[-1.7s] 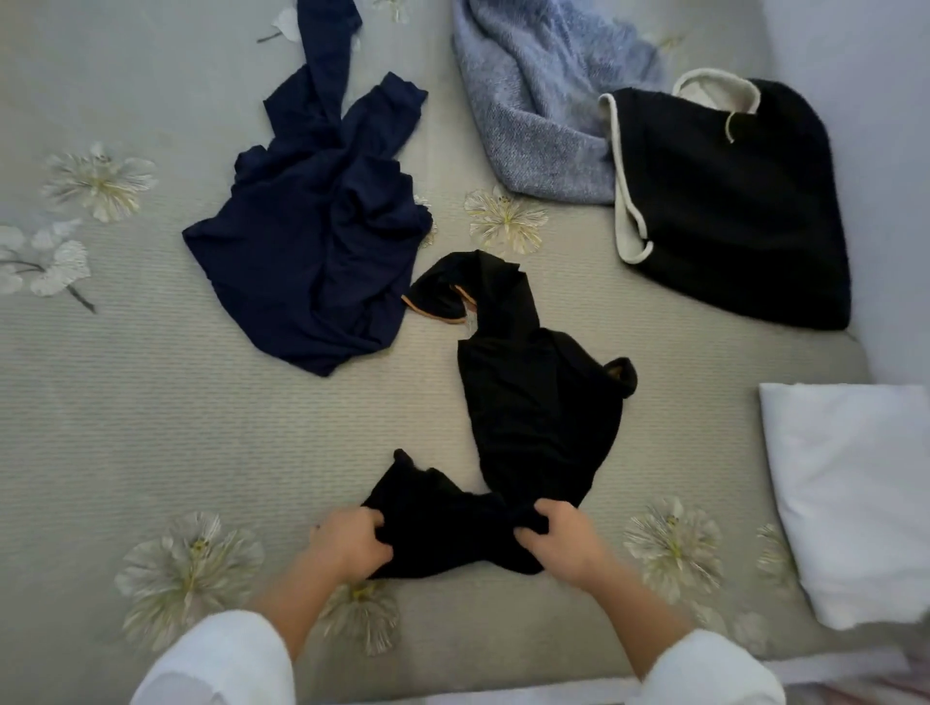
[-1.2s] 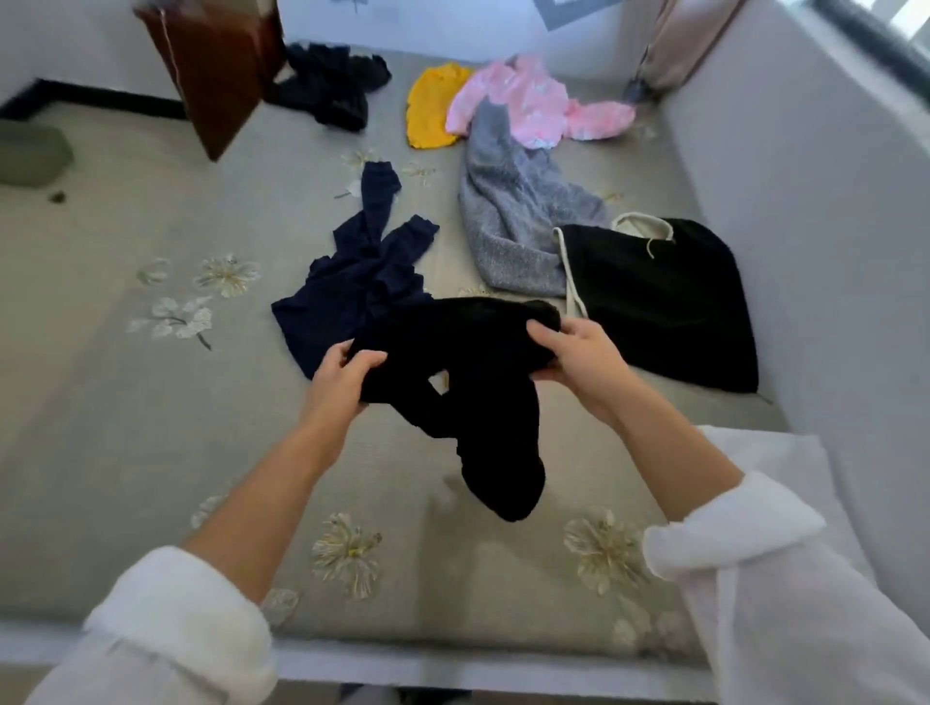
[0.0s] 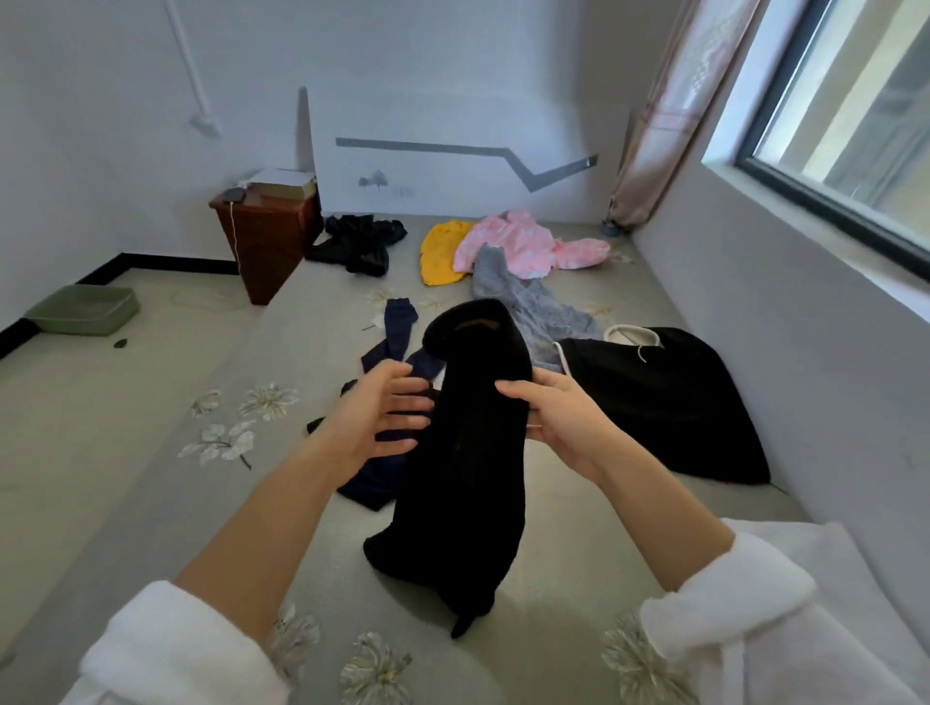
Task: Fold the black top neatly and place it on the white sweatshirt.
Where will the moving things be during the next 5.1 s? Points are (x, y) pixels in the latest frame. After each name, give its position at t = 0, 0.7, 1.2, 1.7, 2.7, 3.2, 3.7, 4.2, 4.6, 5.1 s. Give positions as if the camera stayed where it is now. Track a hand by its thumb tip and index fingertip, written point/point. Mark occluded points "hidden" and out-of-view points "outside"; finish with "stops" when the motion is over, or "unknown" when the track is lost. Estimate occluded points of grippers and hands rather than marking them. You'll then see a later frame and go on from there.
black top with orange trim: (462, 472) (478, 388) (457, 474) (427, 458) (468, 440) (510, 413) (508, 564) (511, 575) (509, 586) (513, 594)
left hand: (414, 373)/(432, 388) (450, 353)/(472, 347) (482, 320)/(509, 316) (401, 319)/(398, 351) (313, 367)/(312, 376) (360, 436)/(380, 404) outside/(377, 657) (453, 691)/(458, 671) outside (472, 559)/(474, 553)
right hand: (495, 386)/(483, 378) (531, 309)/(539, 328) (537, 501)/(531, 467) (496, 490)/(496, 481) (620, 396)/(624, 406) (676, 442)/(664, 397) outside/(628, 677) outside/(565, 678) outside (565, 580)/(568, 568)

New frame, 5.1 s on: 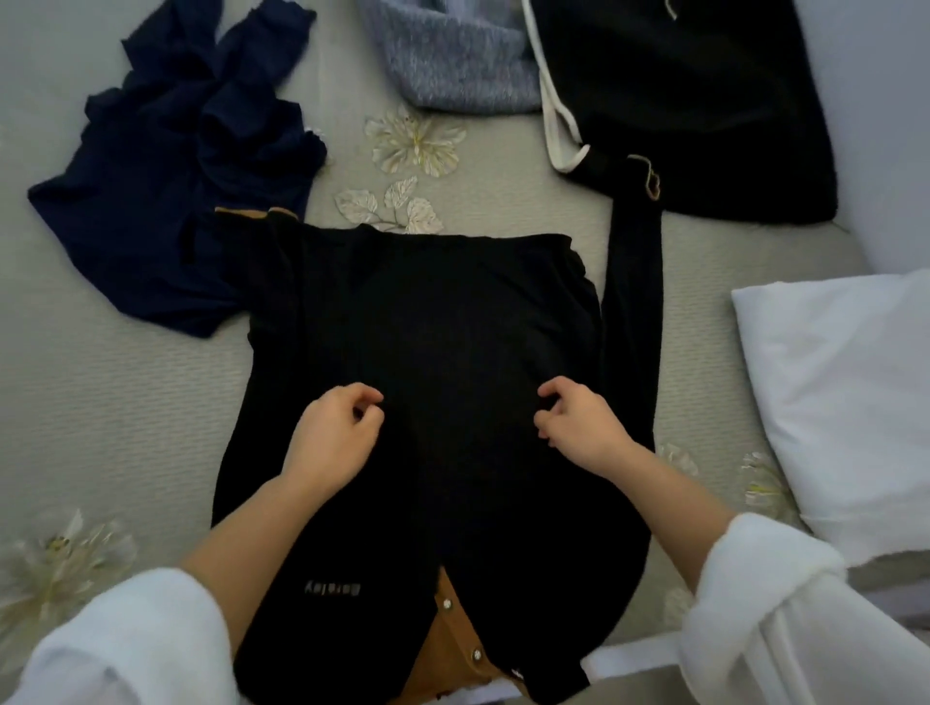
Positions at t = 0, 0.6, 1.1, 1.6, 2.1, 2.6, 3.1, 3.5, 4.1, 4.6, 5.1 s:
black top with orange trim: (450, 443) (436, 375) (446, 354) (450, 338) (423, 376) (450, 378) (445, 380) (425, 382) (460, 376) stops
left hand: (378, 403)/(383, 390) (324, 246)/(303, 246) (312, 213)/(291, 206) (318, 196)/(291, 169) (553, 389)/(556, 343) (640, 491)/(641, 433) (627, 522)/(617, 476) (489, 441)/(507, 432) (414, 204)/(401, 241) (424, 249)/(376, 223) (345, 252)/(349, 247)
right hand: (533, 412)/(536, 389) (562, 271)/(582, 263) (571, 226)/(583, 219) (571, 211)/(587, 194) (625, 306)/(643, 318) (865, 337)/(869, 334) (541, 395)/(512, 381) (572, 454)/(572, 431) (586, 486)/(582, 476) (576, 463)/(591, 461) (575, 467)/(595, 469)

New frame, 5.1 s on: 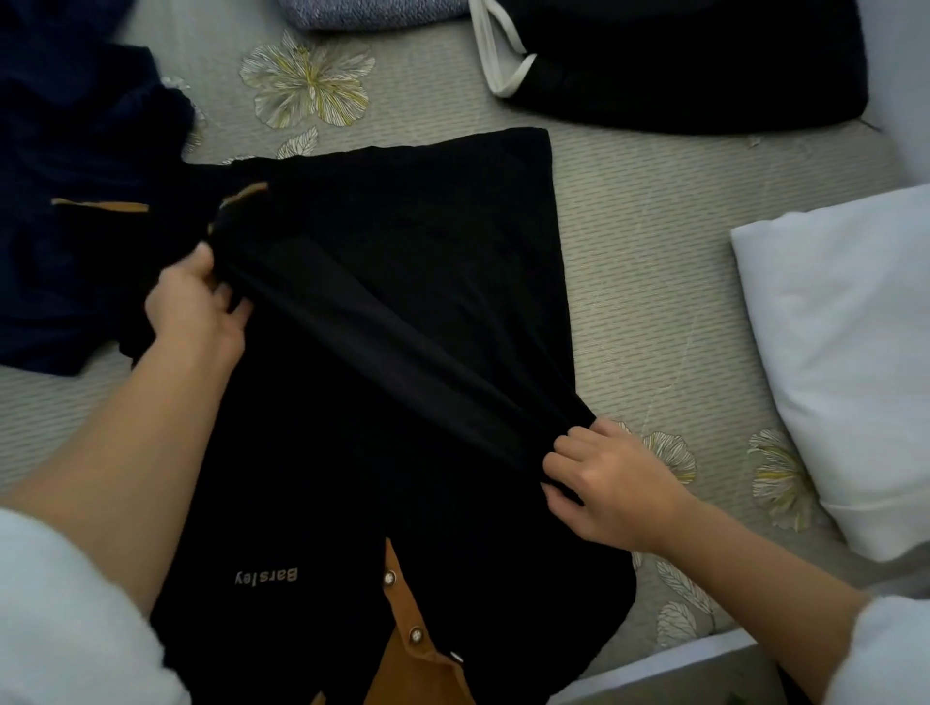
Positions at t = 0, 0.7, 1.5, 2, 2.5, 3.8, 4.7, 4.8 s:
black top with orange trim: (385, 400) (374, 405) (344, 411) (361, 405) (391, 415) (401, 391) stops
left hand: (219, 249)/(225, 241) (315, 323)/(302, 273) (110, 298)/(117, 313) (306, 392)/(313, 339) (237, 560)/(203, 496) (304, 554)/(246, 482) outside/(319, 674) outside/(329, 682)
right hand: (543, 486)/(567, 488) (480, 481)/(472, 417) (303, 411)/(287, 361) (336, 242)/(301, 282) (326, 324)/(362, 287) (366, 455)/(354, 378) outside/(490, 619) (537, 695)/(466, 642)

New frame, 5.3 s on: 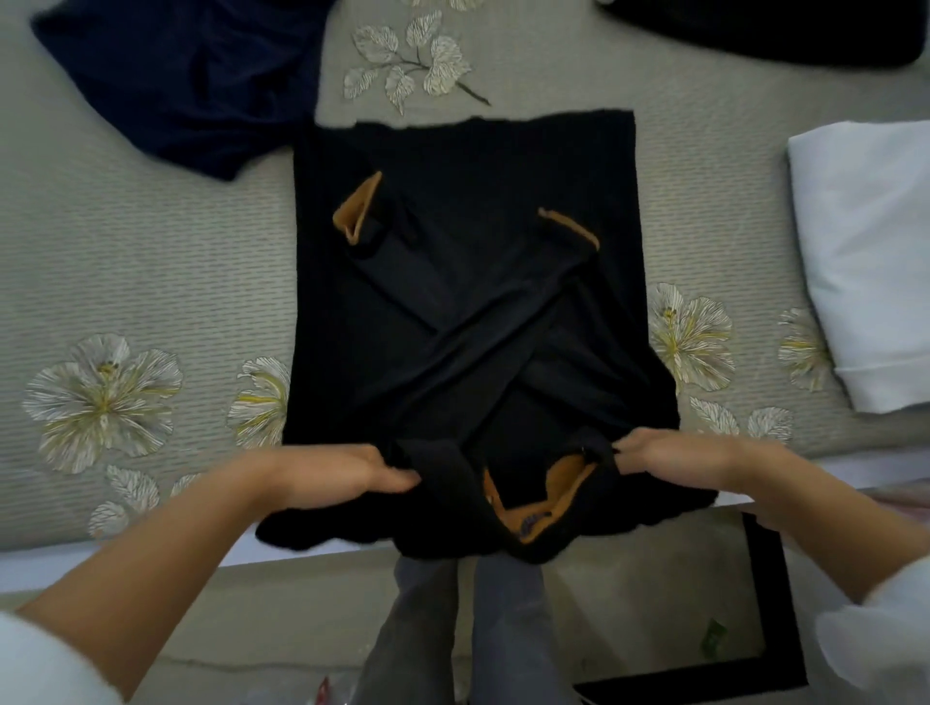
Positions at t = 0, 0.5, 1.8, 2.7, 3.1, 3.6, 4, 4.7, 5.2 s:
black top with orange trim: (477, 334) (470, 311) (467, 264) (445, 301) (456, 284) (380, 275) (346, 294) (346, 294) (360, 283)
left hand: (429, 478)/(390, 522) (374, 207)/(394, 253) (274, 320)/(268, 330) (654, 406)/(618, 328) (624, 347)/(621, 309) (358, 331)/(354, 294) (297, 408)/(300, 395) (311, 392)/(350, 429) (296, 336)/(276, 339)
right hand: (603, 471)/(616, 492) (603, 231)/(590, 246) (637, 315)/(634, 310) (616, 232)/(638, 233) (609, 233)/(602, 234) (412, 142)/(420, 122) (334, 199)/(321, 181) (416, 166)/(435, 137) (480, 239)/(484, 237)

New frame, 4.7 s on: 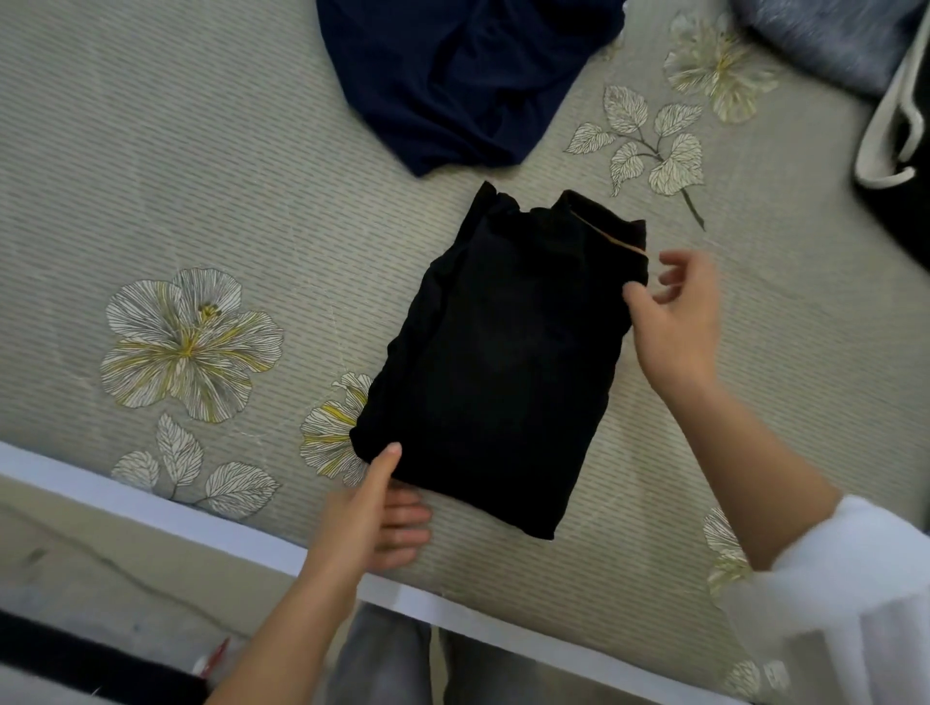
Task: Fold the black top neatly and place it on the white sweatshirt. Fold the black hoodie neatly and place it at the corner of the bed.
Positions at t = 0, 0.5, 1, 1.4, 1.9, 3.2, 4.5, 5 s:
black top with orange trim: (501, 363) (511, 363) (503, 405) (492, 408) (471, 409) outside outside outside
left hand: (405, 446)/(420, 497) (428, 397)/(397, 375) (473, 421)/(443, 355) (427, 412)/(400, 349) (380, 433)/(382, 433) outside (795, 356)/(798, 301) (861, 249)/(887, 172)
right hand: (627, 277)/(656, 252) (641, 371)/(643, 367) (545, 406)/(564, 346) (603, 363)/(628, 322) (606, 377)/(610, 397) outside outside outside

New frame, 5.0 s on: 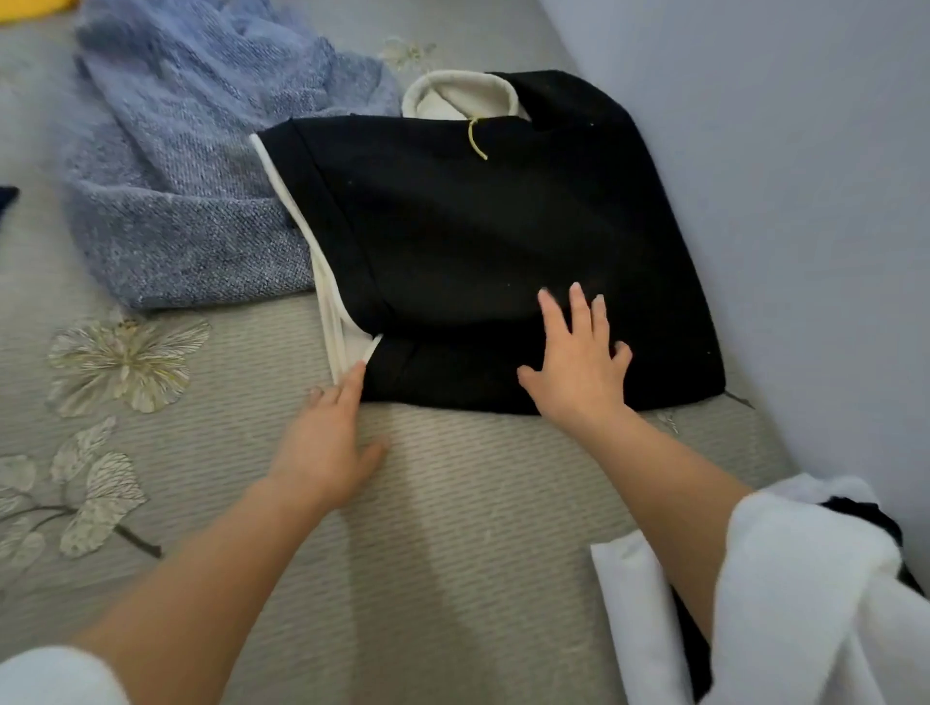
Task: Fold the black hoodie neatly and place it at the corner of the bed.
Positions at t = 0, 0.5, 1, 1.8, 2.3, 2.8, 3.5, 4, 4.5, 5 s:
black hoodie with cream hood: (509, 247) (504, 315) outside hidden outside outside hidden outside hidden hidden
left hand: (386, 432)/(353, 353) (334, 539)/(340, 550) outside unknown
right hand: (523, 369)/(542, 296) (513, 446)/(526, 403) outside unknown

